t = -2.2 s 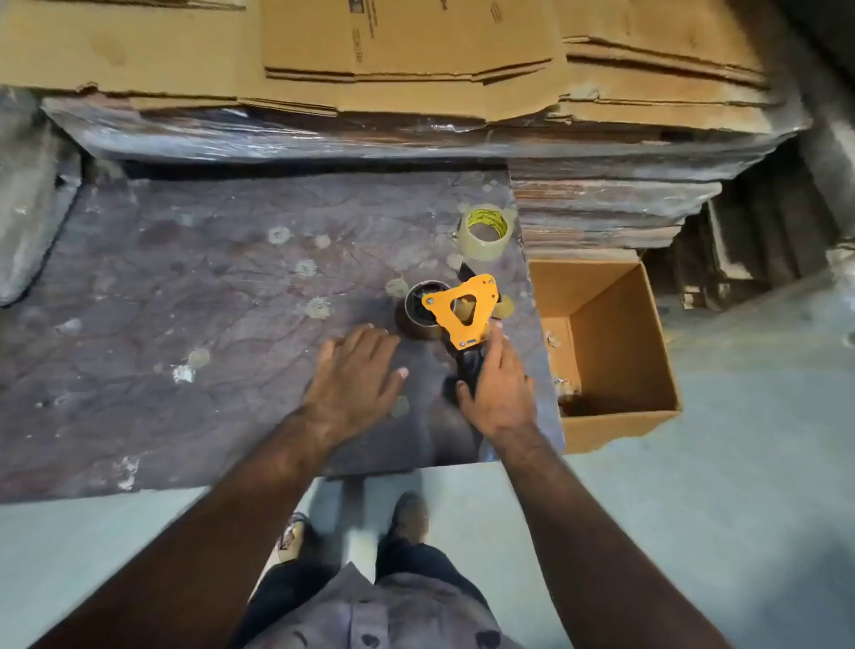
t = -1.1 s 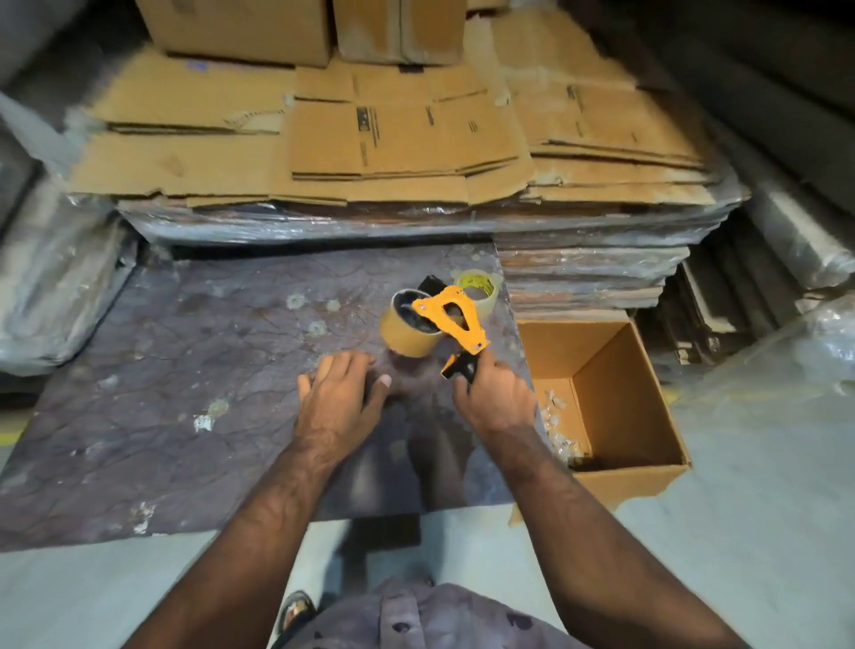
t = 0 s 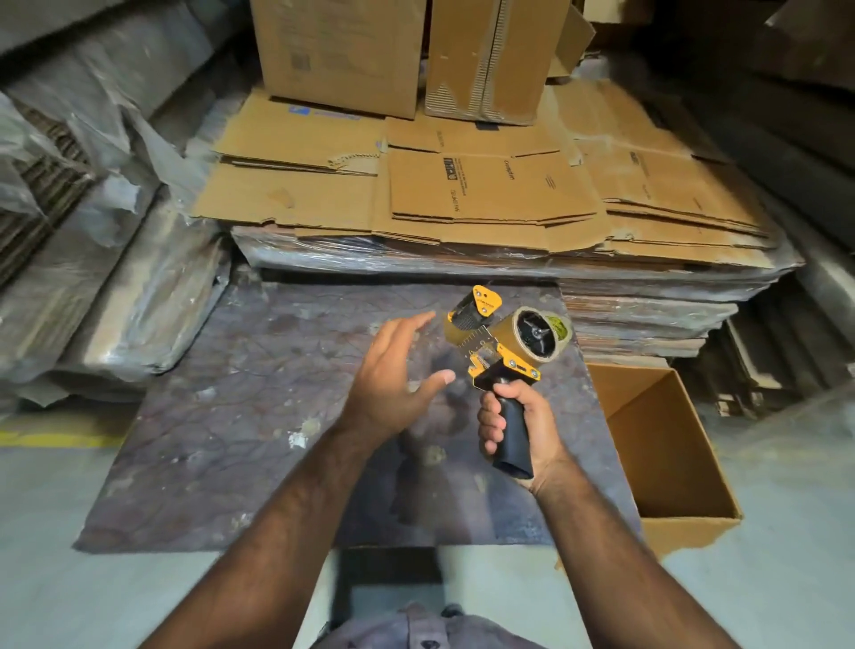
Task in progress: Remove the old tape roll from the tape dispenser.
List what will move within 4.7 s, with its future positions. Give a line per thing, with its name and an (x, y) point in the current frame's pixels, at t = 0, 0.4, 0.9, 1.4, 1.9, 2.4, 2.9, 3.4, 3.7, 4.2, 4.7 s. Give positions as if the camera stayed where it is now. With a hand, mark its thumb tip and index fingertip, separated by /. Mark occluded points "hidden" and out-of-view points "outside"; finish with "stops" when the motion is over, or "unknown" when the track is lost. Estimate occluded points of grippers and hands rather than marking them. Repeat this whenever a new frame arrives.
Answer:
orange and black tape dispenser: (497, 364) (489, 384) (484, 415) (471, 407) (509, 369) (517, 361) (518, 359) (524, 369) (528, 371) (542, 367) (541, 363)
brown tape roll: (526, 336) (515, 347) (512, 376) (503, 345) (549, 324) (551, 316) (556, 317) (560, 305) (538, 304) (511, 326) (493, 334)
left hand: (448, 372)/(432, 318) (434, 332)/(428, 329) (446, 334)/(441, 330) (406, 336)/(411, 326) (465, 358)/(461, 336) (496, 351)/(482, 334) (509, 364)/(469, 362) (498, 334)/(477, 349) (509, 311)/(510, 260) (480, 325)/(525, 283) (469, 349)/(488, 297)
right hand: (491, 389)/(492, 408) (484, 420)/(488, 444) (472, 460)/(470, 485) (462, 455)/(459, 475) (493, 410)/(497, 430) (498, 406)/(500, 421) (499, 405)/(502, 421) (510, 407)/(509, 424) (516, 407)/(520, 420) (535, 396)/(553, 395) (536, 390)/(554, 384)

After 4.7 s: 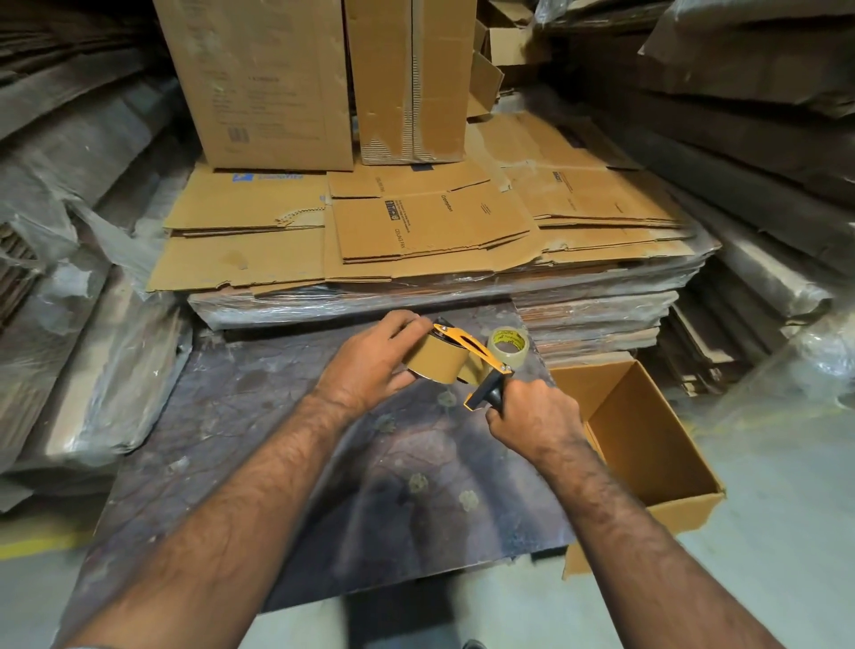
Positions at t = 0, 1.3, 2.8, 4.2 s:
orange and black tape dispenser: (488, 375) (461, 387) (449, 402) (460, 415)
brown tape roll: (437, 356) (435, 359) (443, 345) (430, 381)
left hand: (419, 373)/(427, 323) (398, 387)/(452, 340) (443, 348)/(434, 315) (410, 369)/(433, 343)
right hand: (488, 401)/(504, 392) (455, 416)/(468, 414) (459, 447)/(461, 456) (472, 449)/(478, 456)

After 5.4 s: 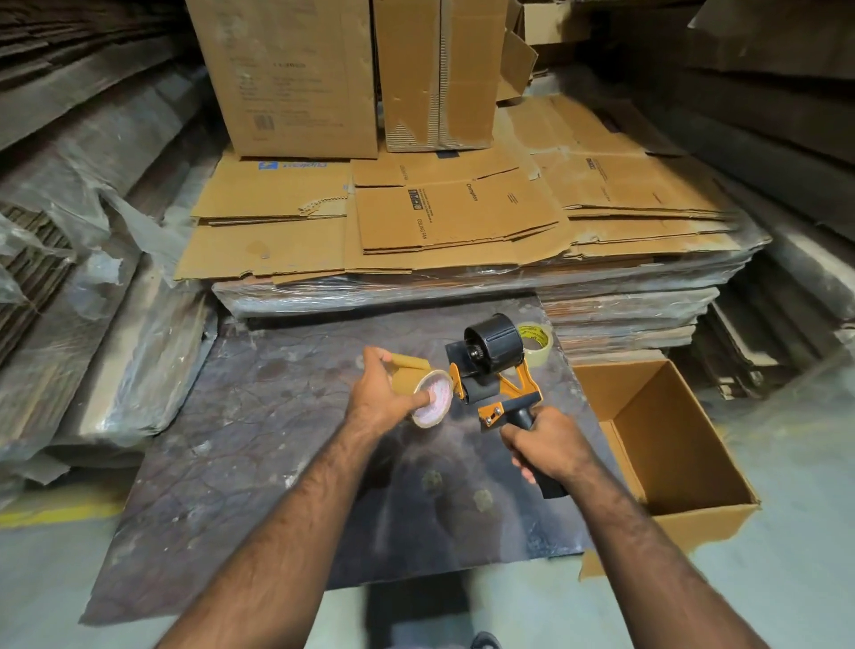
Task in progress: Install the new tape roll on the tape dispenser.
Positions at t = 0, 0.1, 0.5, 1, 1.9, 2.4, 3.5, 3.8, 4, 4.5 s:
orange and black tape dispenser: (505, 395) (514, 397) (573, 398) (550, 409) (553, 396) (590, 387) (579, 394) (533, 438) (512, 449) (519, 402)
brown tape roll: (421, 393) (428, 384) (464, 387) (458, 361) (464, 344) (464, 344) (464, 344) (464, 344) (464, 344) hidden
clear tape roll with yellow core: (534, 343) (534, 343) (534, 343) (534, 343) (534, 343) (534, 343) (493, 394) (451, 426) (428, 387) (483, 303)
left hand: (437, 399)/(395, 363) (452, 401)/(407, 365) (463, 407)/(463, 398) (462, 384)/(473, 368) (485, 376)/(486, 368) (519, 356)/(517, 345) (473, 416)/(479, 406) (447, 453)/(438, 434) (435, 414)/(418, 404) (466, 342)/(460, 309)
right hand: (510, 435)/(516, 445) (512, 433)/(522, 444) (564, 433)/(576, 439) (544, 443)/(540, 450) (538, 424)/(537, 432) (586, 417)/(586, 421) (582, 425)/(581, 434) (534, 476)/(534, 486) (508, 496)/(508, 504) (508, 447)/(507, 456)

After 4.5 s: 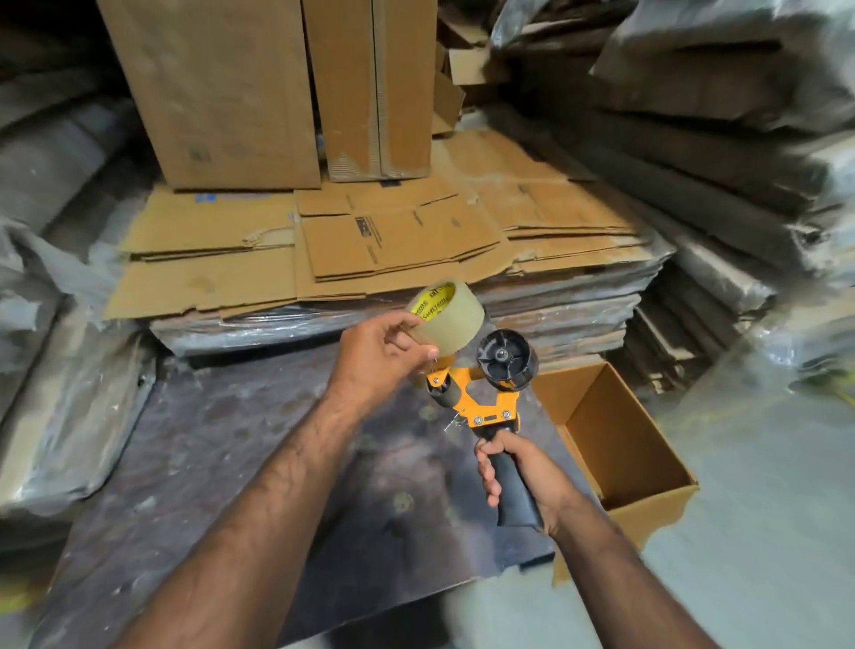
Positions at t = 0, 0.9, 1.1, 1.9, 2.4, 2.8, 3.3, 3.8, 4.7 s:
orange and black tape dispenser: (486, 408) (492, 402) (489, 404) (487, 403) (478, 407) (477, 407) (477, 380) (472, 389) (464, 400)
clear tape roll with yellow core: (445, 317) (507, 331) (504, 332) (503, 335) (498, 343) (471, 348) (439, 362) (435, 363) (475, 348)
left hand: (432, 356)/(423, 325) (490, 358)/(487, 335) (492, 360)/(487, 335) (522, 375)/(484, 308) (518, 374)/(481, 306) (489, 391)/(446, 319) (457, 393)/(453, 320) (454, 393)/(452, 327) (458, 381)/(445, 380)
right hand: (480, 453)/(480, 461) (479, 444)/(478, 452) (472, 446)/(473, 455) (475, 442)/(476, 453) (468, 448)/(468, 456) (472, 435)/(474, 449) (483, 398)/(497, 395) (476, 416)/(493, 421) (457, 442)/(457, 450)

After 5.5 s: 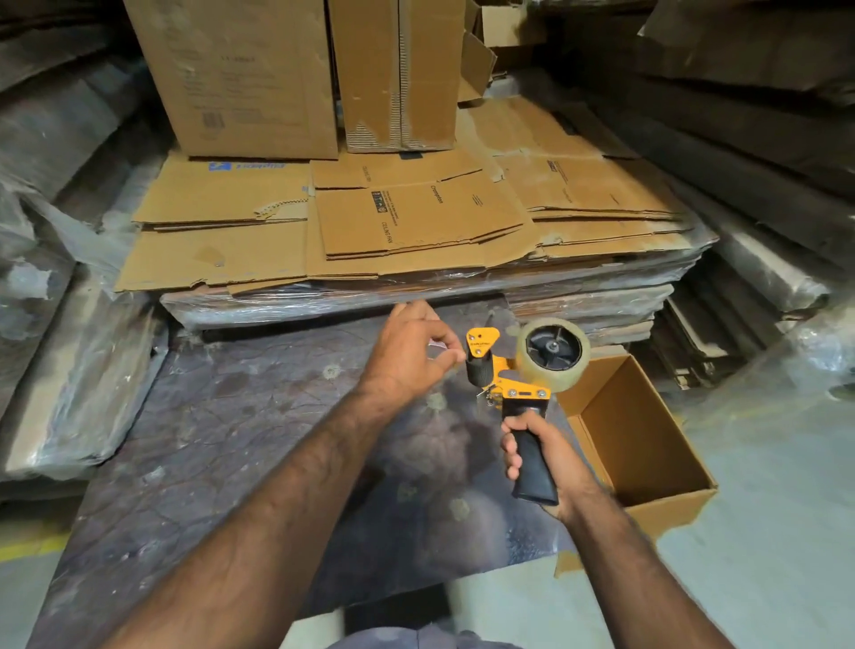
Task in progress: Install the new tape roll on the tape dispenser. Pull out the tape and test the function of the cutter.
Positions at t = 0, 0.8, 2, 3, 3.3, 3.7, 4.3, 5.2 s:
orange and black tape dispenser: (516, 387) (495, 397) (523, 399) (509, 410) (532, 399) (541, 408) (523, 402) (474, 399)
clear tape roll with yellow core: (552, 353) (509, 335) (549, 351) (525, 355) (558, 357) (562, 370) (546, 359) (491, 352)
left hand: (464, 351)/(458, 349) (480, 365)/(477, 368) (489, 369)/(484, 385) (492, 381)/(484, 385) (478, 395)/(474, 400) (464, 391)/(466, 394) (445, 378)/(449, 377) (410, 386)/(404, 374)
right hand: (503, 423)/(503, 430) (474, 425)/(480, 445) (508, 438)/(510, 446) (486, 454)/(496, 457) (510, 446)/(519, 446) (520, 457)/(531, 454) (500, 432)/(523, 448) (451, 427)/(471, 444)

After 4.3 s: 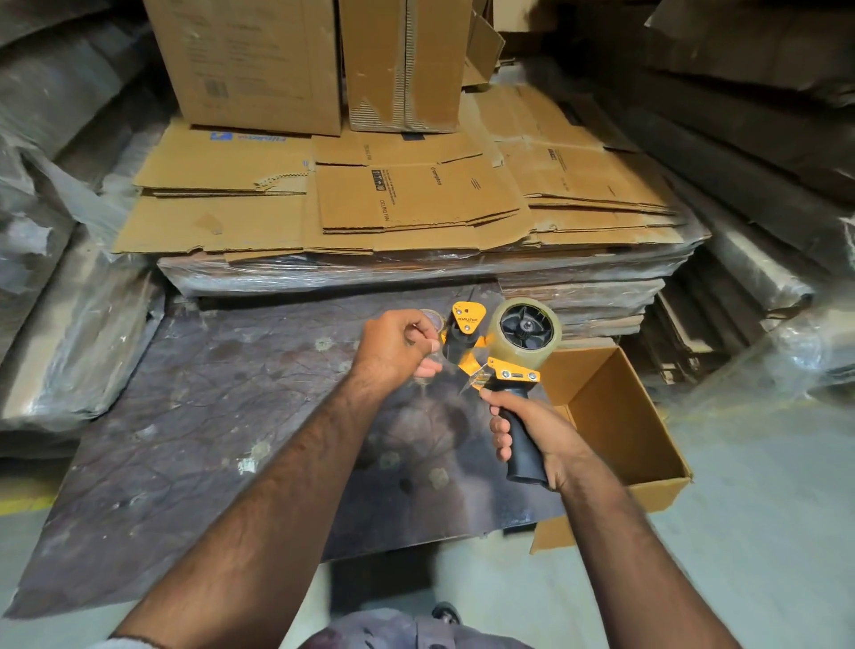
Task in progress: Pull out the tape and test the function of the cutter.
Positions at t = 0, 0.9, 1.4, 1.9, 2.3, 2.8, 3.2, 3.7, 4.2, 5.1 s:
orange and black tape dispenser: (501, 371) (455, 365) (465, 388) (460, 415) (448, 428) (442, 431) (448, 434) (447, 418) (448, 426) (505, 441)
clear tape roll with yellow core: (525, 331) (473, 321) (483, 342) (485, 365) (469, 374) (466, 378) (469, 384) (469, 374) (470, 377) (449, 428)
left hand: (430, 346)/(433, 345) (395, 351)/(390, 339) (367, 336)/(366, 329) (400, 314)/(400, 314) (416, 322)/(413, 310) (415, 341)/(393, 327) (404, 389)/(402, 344) (417, 445)/(400, 345) (412, 414)/(399, 355) (413, 359)/(420, 380)
right hand: (478, 398)/(498, 412) (431, 390)/(450, 407) (445, 427)/(464, 438) (442, 459)/(467, 474) (427, 471)/(452, 483) (423, 472)/(449, 490) (429, 475)/(448, 489) (429, 458)/(441, 472) (432, 468)/(445, 482) (505, 480)/(524, 469)

